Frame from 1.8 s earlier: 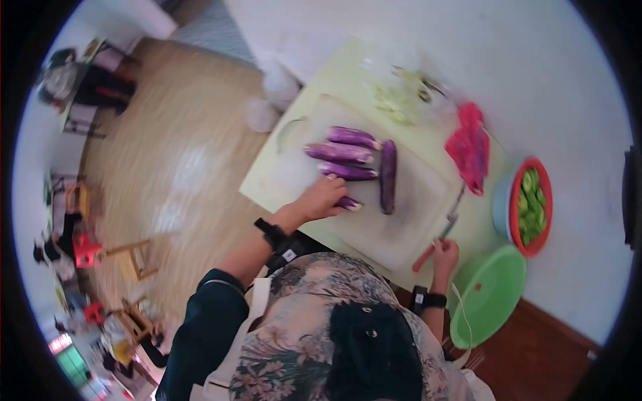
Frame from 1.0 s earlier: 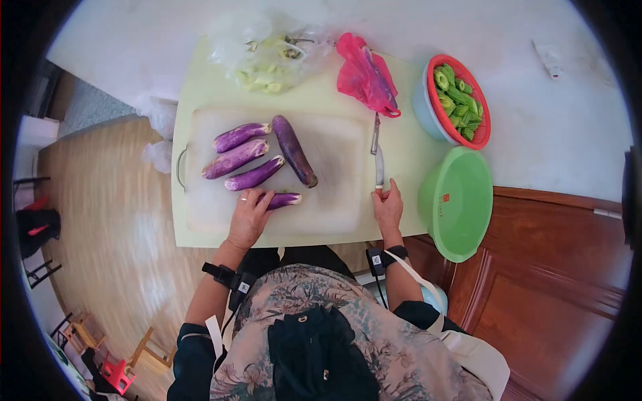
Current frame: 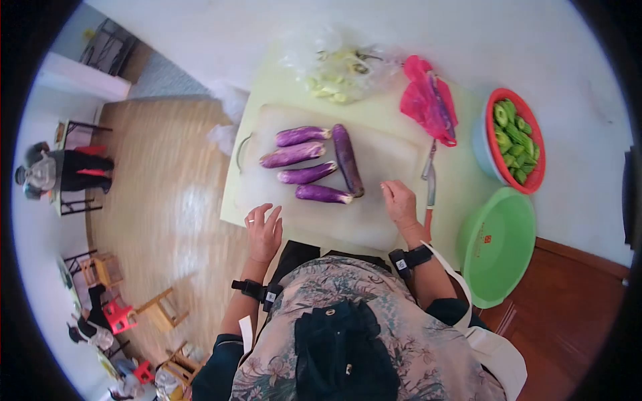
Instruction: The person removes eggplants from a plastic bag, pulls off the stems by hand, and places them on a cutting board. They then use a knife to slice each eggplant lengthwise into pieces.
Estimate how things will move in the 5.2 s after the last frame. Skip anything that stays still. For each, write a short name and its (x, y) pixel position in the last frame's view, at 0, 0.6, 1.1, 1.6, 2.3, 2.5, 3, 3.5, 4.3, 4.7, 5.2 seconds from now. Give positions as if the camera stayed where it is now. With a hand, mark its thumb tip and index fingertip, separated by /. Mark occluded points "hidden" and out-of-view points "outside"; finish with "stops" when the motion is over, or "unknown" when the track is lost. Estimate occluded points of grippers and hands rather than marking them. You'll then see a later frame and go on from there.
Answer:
knife with orange handle: (430, 204) (430, 204) (429, 205) (365, 201) (323, 199) (321, 200) (307, 199) (301, 199) (317, 204) (325, 204) (338, 206)
left hand: (278, 222)/(279, 207) (289, 219)/(292, 205) (314, 213)/(321, 199) (314, 218)/(320, 206) stops
right hand: (381, 187)/(382, 186) (397, 192)/(402, 190) (425, 217)/(435, 207) (381, 210)/(381, 196) (346, 211)/(341, 200) (347, 211)/(341, 200) (342, 210)/(331, 198) (335, 209)/(329, 201) (351, 210)/(346, 201) (358, 211)/(354, 202) (372, 213)/(365, 203)

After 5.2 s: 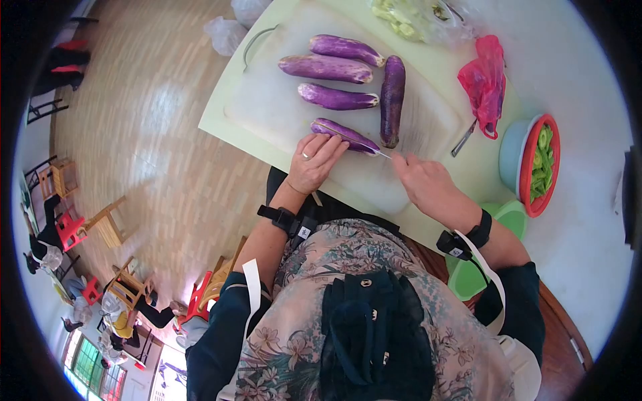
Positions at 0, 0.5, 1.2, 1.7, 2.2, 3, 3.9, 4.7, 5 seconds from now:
knife with orange handle: (388, 157) (400, 165) (407, 168) (409, 171) (412, 172) (409, 173) (379, 157) (359, 149) (362, 148)
right hand: (409, 175)/(404, 161) (416, 183)/(414, 173) (425, 187)/(420, 175) (419, 183)/(420, 176) (419, 181)/(415, 170) (428, 190)/(426, 182) (394, 169)/(390, 159) (376, 162)/(370, 149) (380, 160)/(378, 153)

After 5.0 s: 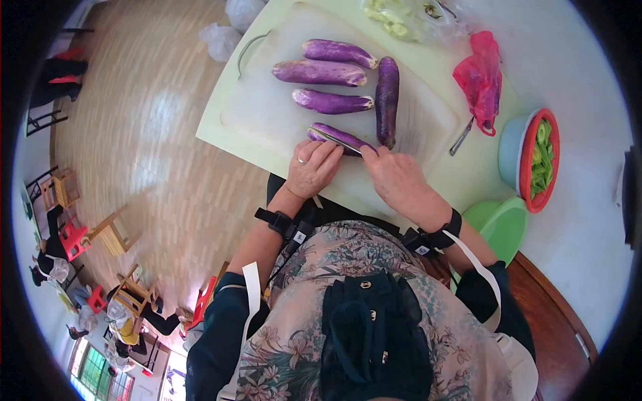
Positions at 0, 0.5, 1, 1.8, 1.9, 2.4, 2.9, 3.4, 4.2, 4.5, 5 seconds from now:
knife with orange handle: (358, 152) (393, 165) (415, 176) (417, 183) (411, 183) (410, 173) (417, 169) (427, 172) (473, 179) (476, 181) (470, 167)
small purple eggplant: (340, 139) (342, 141) (343, 142) (343, 143) (343, 143) (343, 145) (337, 159) (323, 148) (318, 123) stops
left hand: (334, 159)/(341, 148) (333, 159)/(342, 149) (333, 160)/(342, 151) (332, 157)/(341, 148) (332, 158)/(341, 148) (333, 159)/(338, 151) (320, 172)/(327, 161) (312, 160)/(309, 149) (301, 142)/(315, 129) (316, 139)/(332, 128) (379, 128)/(403, 118)
right hand: (377, 164)/(375, 156) (409, 181)/(405, 171) (431, 187)/(425, 178) (422, 192)/(419, 183) (418, 188)/(414, 178) (418, 177)/(415, 170) (414, 176)/(412, 167) (414, 180)/(412, 173) (434, 182)/(434, 170) (435, 181)/(435, 169) (432, 172)/(435, 159)

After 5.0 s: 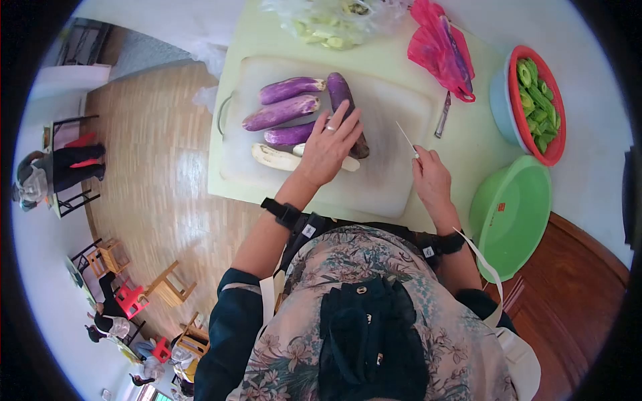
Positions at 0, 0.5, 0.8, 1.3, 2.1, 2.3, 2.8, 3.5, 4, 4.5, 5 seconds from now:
knife with orange handle: (414, 151) (392, 139) stops
long dark purple eggplant: (346, 113) (366, 123) (354, 142) (336, 157) (336, 152) (333, 155) (336, 160) (336, 169) (326, 174) (332, 183) (333, 199)
eggplant stem cap: (361, 153) (404, 151) (404, 165) (392, 165) (395, 143) (395, 145) (394, 152) (391, 147) (390, 82) hidden hidden
left hand: (342, 142)/(360, 125) (365, 142)/(390, 125) (366, 164)/(395, 142) (348, 175)/(370, 148) (341, 164)/(353, 134) (343, 168)/(357, 139) (350, 177)/(366, 148) (348, 168)/(348, 149) (323, 148)/(337, 139) (333, 160)/(343, 150) (343, 179)/(352, 178)
right hand: (416, 163)/(415, 150) (407, 164)/(412, 145) (406, 169)/(408, 152) (391, 170)/(387, 156) (393, 148)/(379, 139) (392, 154)/(380, 137) (392, 159)/(377, 149) (392, 153)/(377, 142) (389, 75)/(375, 69) (357, 142)/(354, 134) (366, 150)/(364, 144)

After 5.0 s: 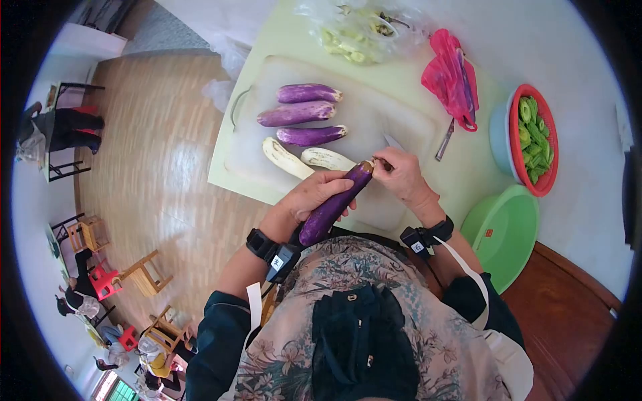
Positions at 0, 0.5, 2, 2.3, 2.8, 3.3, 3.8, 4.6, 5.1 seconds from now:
knife with orange handle: (395, 144) (395, 144) (408, 163) (406, 160) (398, 163) (395, 164) (395, 159) (382, 137) (377, 135)
long dark purple eggplant: (336, 204) (337, 193) (374, 154) (374, 153) (372, 153) (372, 153) (371, 153) (368, 150) (365, 141)
left hand: (351, 184)/(358, 185) (354, 192)/(354, 163) (362, 172)/(370, 153) stops
right hand: (375, 160)/(373, 154) (420, 70)/(408, 75) (402, 187)/(402, 161) (398, 185)/(399, 159) (392, 187)/(392, 162) (392, 189)/(393, 163) (394, 191)/(394, 163) (383, 170)/(382, 146) (376, 164)/(378, 143)

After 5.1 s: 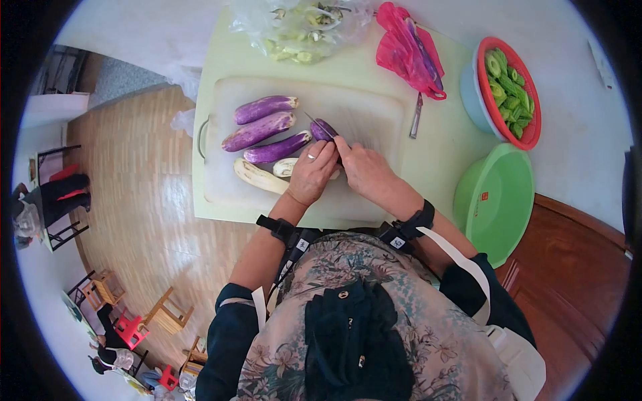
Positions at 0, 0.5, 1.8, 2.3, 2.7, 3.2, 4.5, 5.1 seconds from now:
knife with orange handle: (332, 138) (354, 159) (385, 186) (388, 190) (399, 200) (402, 194) (370, 165) (417, 182)
long dark purple eggplant: (330, 140) (338, 149) (344, 151) (346, 151) (347, 152) (342, 159) (345, 155) (362, 133)
left hand: (335, 167)/(338, 148) (336, 168)/(337, 148) (338, 167)/(337, 147) (336, 167)/(337, 148) (337, 166)/(339, 149) (328, 170)/(330, 155) (334, 167)/(335, 155) (350, 150)/(351, 132)
right hand: (346, 161)/(343, 140) (370, 179)/(366, 160) (409, 210)/(393, 186) (410, 215)/(397, 191) (420, 225)/(407, 201) (413, 209)/(405, 191) (381, 179)/(371, 159) (426, 197)/(421, 177)

